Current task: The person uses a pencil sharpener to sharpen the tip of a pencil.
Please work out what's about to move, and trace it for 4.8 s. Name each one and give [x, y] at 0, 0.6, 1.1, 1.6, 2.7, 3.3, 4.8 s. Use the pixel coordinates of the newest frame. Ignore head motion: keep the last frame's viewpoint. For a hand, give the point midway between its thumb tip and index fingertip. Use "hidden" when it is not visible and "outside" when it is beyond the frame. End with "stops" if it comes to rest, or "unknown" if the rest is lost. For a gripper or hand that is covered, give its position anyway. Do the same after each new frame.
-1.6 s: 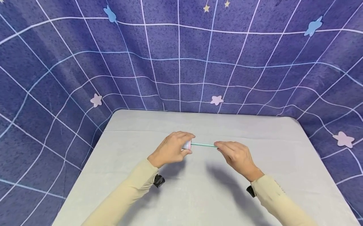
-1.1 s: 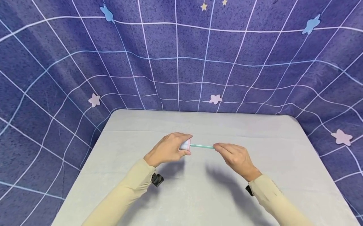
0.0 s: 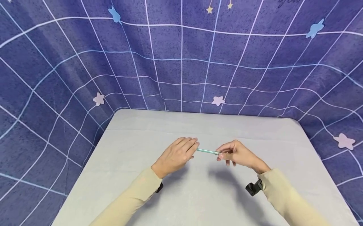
pale blue and pink pencil sharpener: [189, 145] [189, 145] [189, 149] hidden [189, 148] [189, 153] [192, 151]
right hand: [212, 156] [217, 146] [214, 148] [211, 154] [214, 150] [212, 154] [216, 156]

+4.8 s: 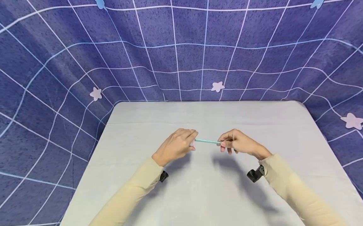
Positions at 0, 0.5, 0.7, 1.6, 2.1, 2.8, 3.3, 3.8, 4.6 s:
left hand: [192, 140] [191, 138] [192, 138] [194, 148] [192, 141] [192, 143] [193, 142] [192, 139] [194, 144]
right hand: [215, 145] [213, 138] [216, 136] [214, 151] [214, 141] [212, 145] [211, 147] [217, 140] [214, 149]

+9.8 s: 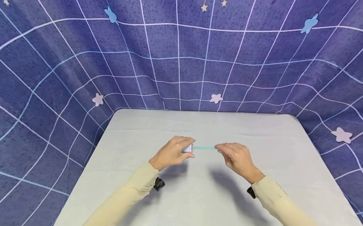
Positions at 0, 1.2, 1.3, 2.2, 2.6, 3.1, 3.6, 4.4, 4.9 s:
right hand: [213, 147] [214, 151] [213, 151] [211, 150] [214, 149] [208, 154] [210, 153] [211, 147] [209, 157]

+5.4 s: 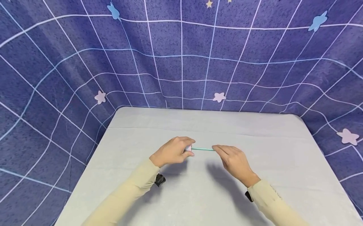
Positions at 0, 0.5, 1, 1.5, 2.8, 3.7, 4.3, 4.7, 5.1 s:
right hand: [212, 148] [216, 149] [212, 156] [214, 151] [215, 145] [209, 155] [214, 154] [214, 153] [218, 146]

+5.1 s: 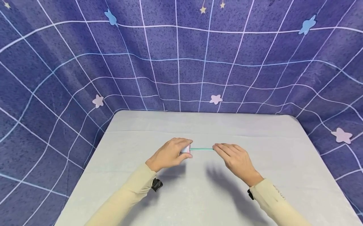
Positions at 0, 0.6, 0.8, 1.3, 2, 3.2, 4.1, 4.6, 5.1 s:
teal pencil: [206, 149] [206, 149] [207, 152] [211, 156] [208, 150] [211, 157] [206, 148] [205, 148] [208, 152]
left hand: [189, 149] [189, 150] [188, 151] [194, 155] [192, 149] [194, 155] [190, 148] stops
right hand: [214, 147] [214, 149] [209, 156] [213, 159] [214, 149] [212, 160] [211, 146] [210, 147] [208, 155]

